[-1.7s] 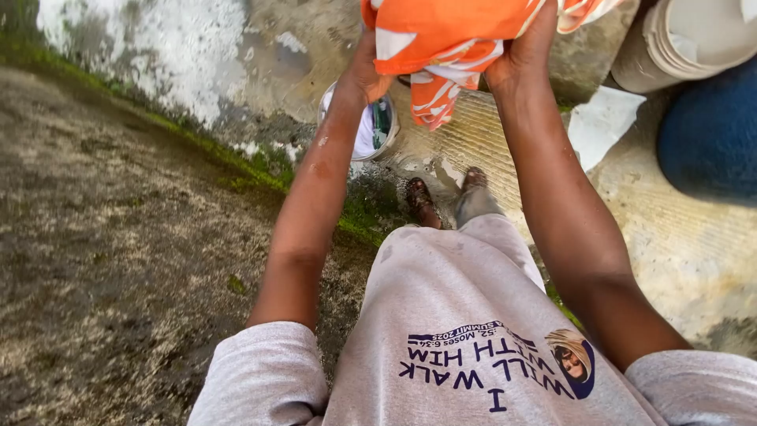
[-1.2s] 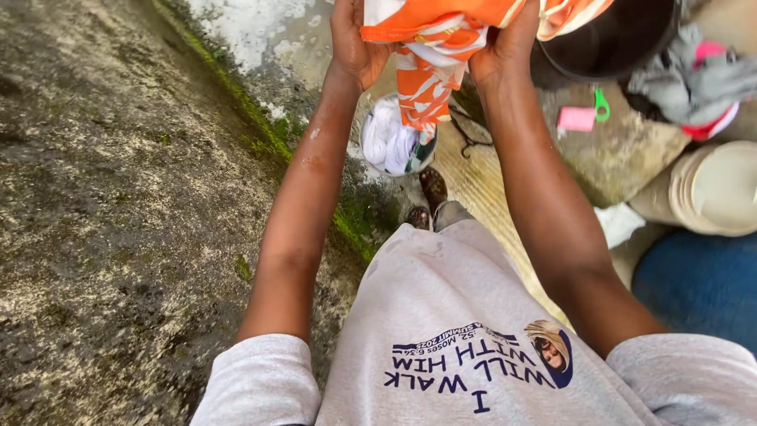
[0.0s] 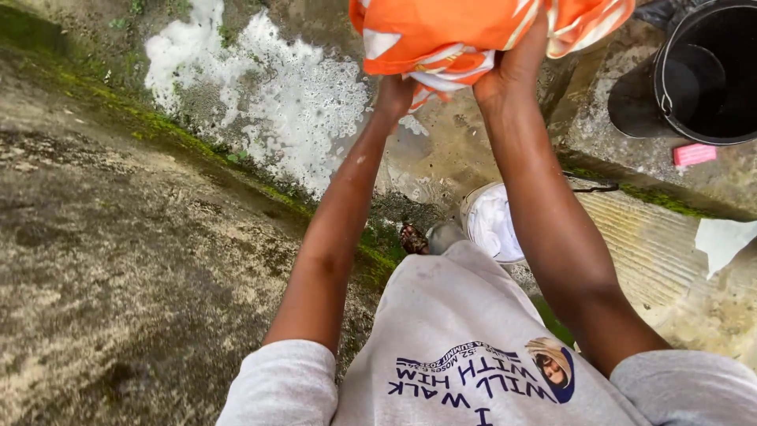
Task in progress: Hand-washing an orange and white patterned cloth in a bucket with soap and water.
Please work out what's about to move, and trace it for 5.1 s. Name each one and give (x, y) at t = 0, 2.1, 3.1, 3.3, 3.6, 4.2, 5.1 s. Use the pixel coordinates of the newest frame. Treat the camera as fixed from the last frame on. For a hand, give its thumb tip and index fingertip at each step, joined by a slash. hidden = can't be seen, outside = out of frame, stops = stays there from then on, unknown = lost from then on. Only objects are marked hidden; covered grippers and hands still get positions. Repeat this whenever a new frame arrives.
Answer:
orange and white patterned cloth: (461, 33) outside outside outside outside (674, 285) (745, 309)
left hand: (420, 73)/(417, 55) outside outside outside (741, 254)/outside (690, 252)/(717, 274) (689, 253)/outside
right hand: outside outside (708, 289)/outside (703, 282)/outside (680, 282)/(755, 337) (663, 270)/(674, 294) (687, 303)/outside

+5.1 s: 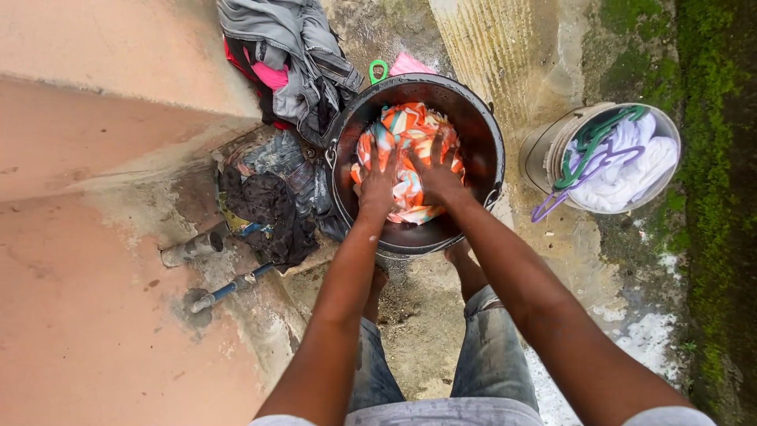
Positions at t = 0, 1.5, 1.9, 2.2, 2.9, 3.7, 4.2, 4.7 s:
orange and white patterned cloth: (408, 154) (401, 152) (420, 157) (417, 171) (417, 172) (419, 164) (403, 179) (403, 179)
left hand: (393, 196)/(392, 146) (390, 197)/(396, 149) (397, 179)/(400, 162) (396, 178)/(395, 165) (369, 201)/(361, 154) (362, 199)/(342, 149) (389, 139)/(381, 96) (371, 76)/(362, 83)
right hand: (427, 193)/(407, 147) (422, 205)/(419, 146) (439, 190)/(443, 188) (443, 169)/(440, 169) (431, 202)/(443, 183) (406, 219)/(406, 184) (438, 117)/(448, 110) (417, 116)/(413, 84)

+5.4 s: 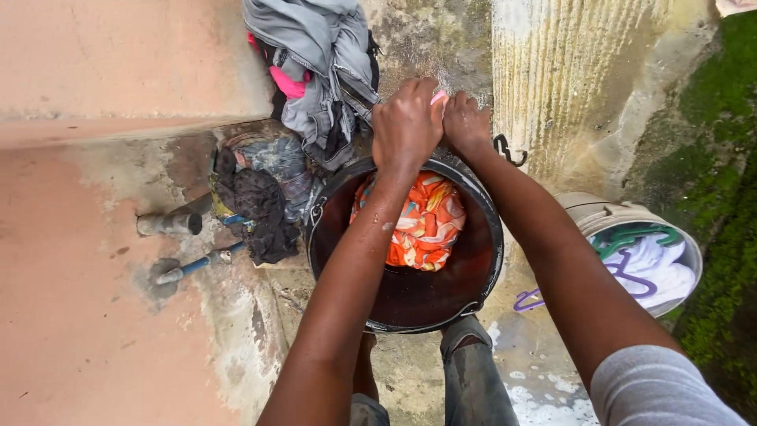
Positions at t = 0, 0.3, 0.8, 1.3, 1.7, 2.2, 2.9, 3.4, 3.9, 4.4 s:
orange and white patterned cloth: (420, 221) (420, 221) (420, 221) (457, 221) (468, 198) (462, 251) (488, 340) (495, 375) outside (487, 399)
pink soap bar: (440, 99) (436, 93) (497, 90) (568, 290) (564, 386) outside outside outside hidden outside
left hand: (437, 100)/(427, 81) (435, 97)/(428, 81) (410, 104)/(412, 91) (437, 238)/(444, 193) (438, 240)/(430, 208) (451, 211)/(460, 216) (438, 261)/(441, 236) (476, 237)/(494, 229) (458, 193)/(460, 193) (448, 267)/(454, 247)
right hand: (445, 124)/(454, 102) (446, 117)/(457, 95) (466, 89)/(479, 60) (477, 209)/(484, 178) (482, 192)/(490, 179) (435, 312)/(458, 290) (526, 266)/(498, 243) (519, 266)/(524, 250) outside/(443, 351) (504, 270)/(525, 218)

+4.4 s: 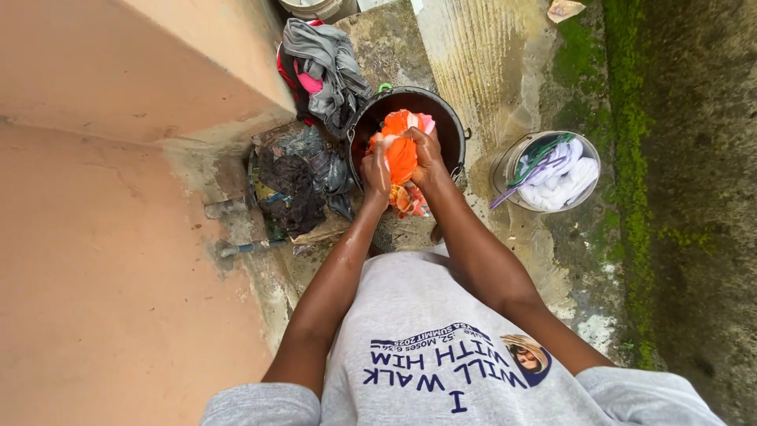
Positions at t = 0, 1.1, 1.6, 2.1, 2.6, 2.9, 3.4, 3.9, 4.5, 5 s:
orange and white patterned cloth: (401, 160) (389, 154) (406, 156) (396, 149) (389, 169) (394, 159) (398, 144) (386, 149) (401, 152) (382, 165)
pink soap bar: (425, 123) (414, 113) (429, 120) (423, 129) (405, 140) (421, 113) (420, 120) (410, 131) (419, 138) (388, 134)
left hand: (381, 133)/(391, 147) (365, 124)/(380, 133) (388, 126)/(390, 145) (389, 122)/(389, 118) (385, 124)/(391, 128) (379, 113)/(392, 118) (371, 116)/(387, 132) (354, 113)/(362, 120) (390, 117)/(380, 114) (373, 125)/(382, 128)
right hand: (404, 127)/(410, 111) (395, 122)/(399, 110) (405, 111)/(401, 112) (406, 118)/(402, 120) (388, 135)/(412, 122) (396, 122)/(414, 104) (399, 128)/(409, 113) (397, 114)/(400, 111) (407, 123)/(400, 131) (367, 135)/(406, 111)

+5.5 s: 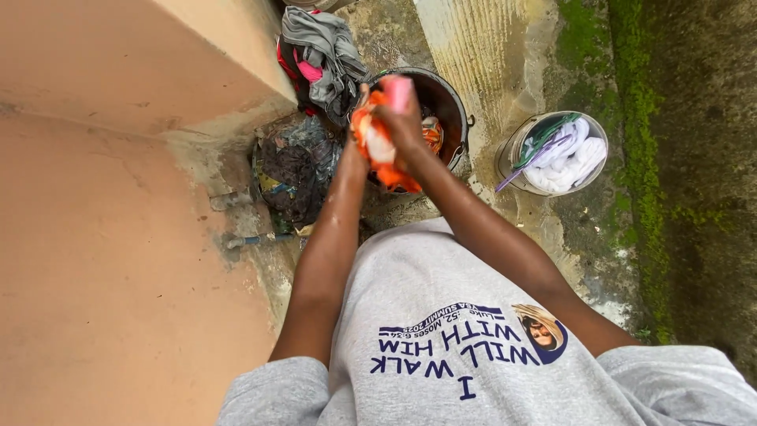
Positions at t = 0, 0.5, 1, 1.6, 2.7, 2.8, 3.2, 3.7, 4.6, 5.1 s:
orange and white patterned cloth: (381, 142) (397, 135) (389, 144) (380, 157) (404, 142) (407, 141) (393, 155) (386, 152) (404, 137) (401, 144)
pink soap bar: (399, 95) (422, 99) (413, 118) (383, 127) (439, 107) (441, 94) (415, 123) (390, 121) (435, 118) (431, 116)
left hand: (359, 98)/(378, 97) (380, 109)/(386, 122) (386, 112)/(379, 118) (356, 106)/(372, 97) (392, 100)/(398, 106) (384, 105)/(391, 129) (390, 109)/(381, 113) (375, 99)/(395, 104) (388, 110)/(386, 124) (389, 104)/(394, 107)
right hand: (371, 113)/(387, 87) (400, 106)/(414, 96) (400, 106)/(411, 109) (360, 127)/(376, 110) (418, 95)/(422, 99) (415, 96)/(414, 91) (397, 115)/(418, 103) (369, 131)/(393, 100) (421, 97)/(417, 102) (412, 101)/(424, 108)

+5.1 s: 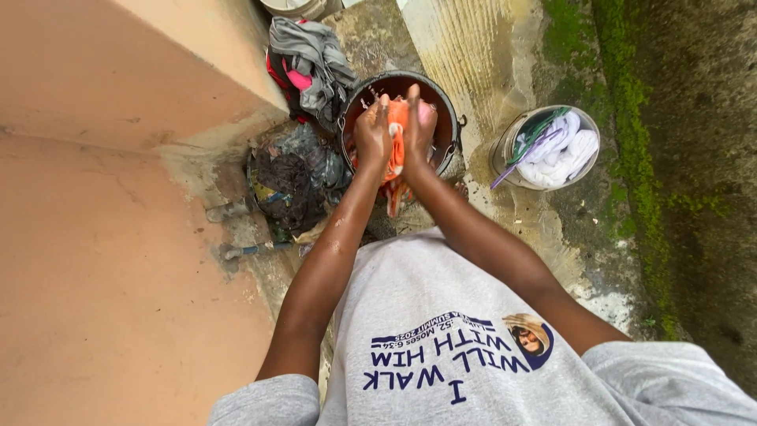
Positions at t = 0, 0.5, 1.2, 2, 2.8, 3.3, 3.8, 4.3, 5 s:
orange and white patterned cloth: (396, 142) (392, 117) (397, 138) (396, 131) (397, 140) (405, 153) (385, 144) (393, 136) (382, 150)
pink soap bar: (426, 112) (418, 103) (420, 101) (393, 117) (428, 108) (402, 109) (397, 96) (391, 100) (383, 105)
left hand: (382, 101)/(388, 104) (382, 96)/(385, 93) (368, 77)/(376, 108) (369, 100)/(356, 112) (386, 119)/(395, 128) (376, 104)/(381, 107) (358, 98)/(366, 112) (406, 120)/(402, 125) (358, 81)/(392, 90)
right hand: (406, 98)/(419, 105) (402, 90)/(412, 93) (403, 94)/(409, 95) (385, 112)/(378, 127) (404, 92)/(402, 104) (381, 96)/(410, 87) (379, 113)/(387, 86) (411, 87)/(396, 109) (366, 117)/(380, 78)

